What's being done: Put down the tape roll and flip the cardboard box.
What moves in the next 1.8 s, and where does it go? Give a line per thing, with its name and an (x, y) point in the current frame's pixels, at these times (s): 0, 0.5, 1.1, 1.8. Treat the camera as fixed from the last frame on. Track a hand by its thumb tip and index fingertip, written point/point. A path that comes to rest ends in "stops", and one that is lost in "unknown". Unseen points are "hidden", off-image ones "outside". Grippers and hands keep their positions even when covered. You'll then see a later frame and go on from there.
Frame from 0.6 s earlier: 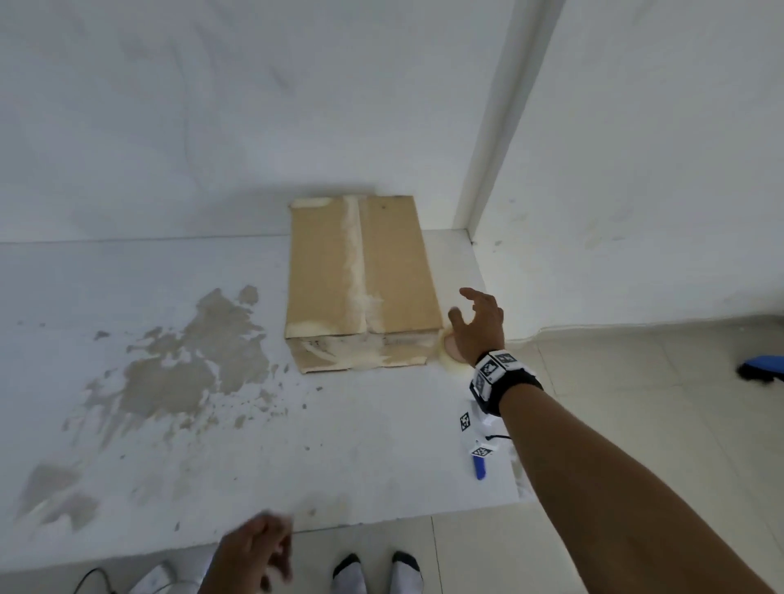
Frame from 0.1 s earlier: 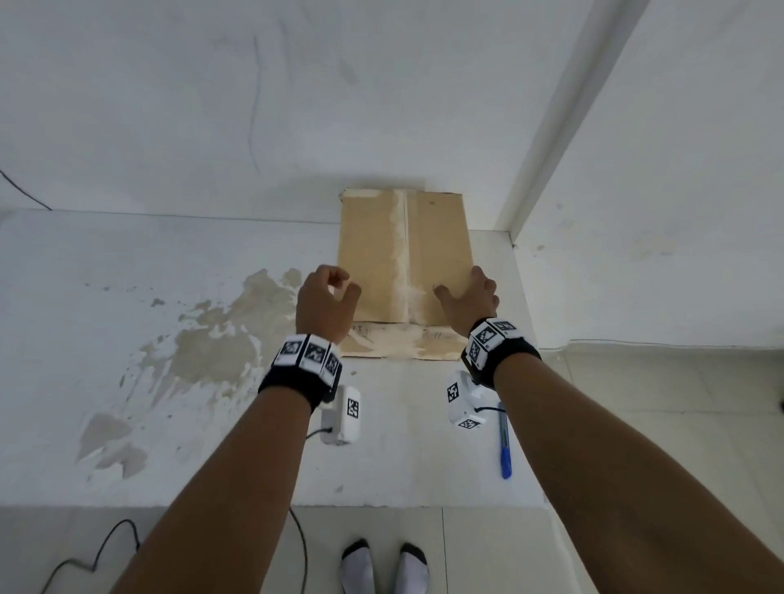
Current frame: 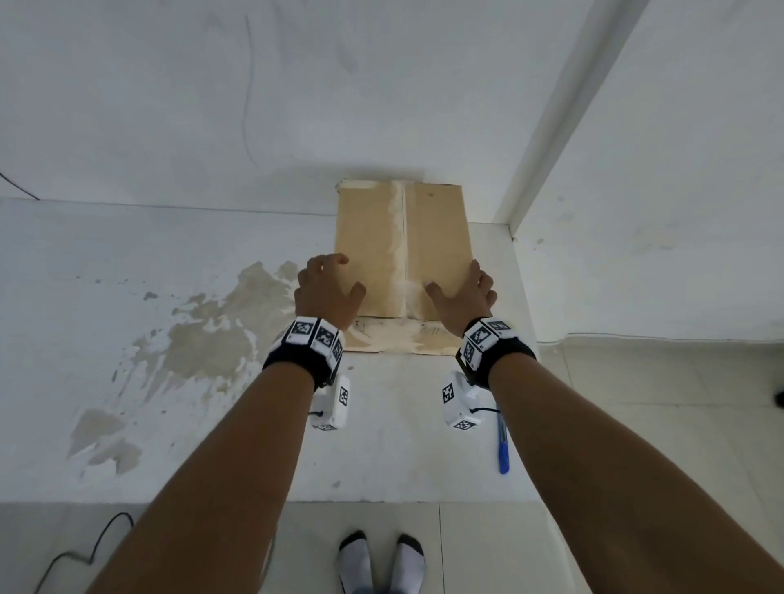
brown cardboard box: (402, 263) (371, 256) (376, 251) (400, 254)
left hand: (358, 285)/(345, 264) (370, 306)/(341, 278) (357, 263)/(335, 229) (389, 291)/(361, 258)
right hand: (429, 282)/(473, 264) (410, 284)/(452, 237) (381, 282)/(406, 241) (436, 315)/(436, 247)

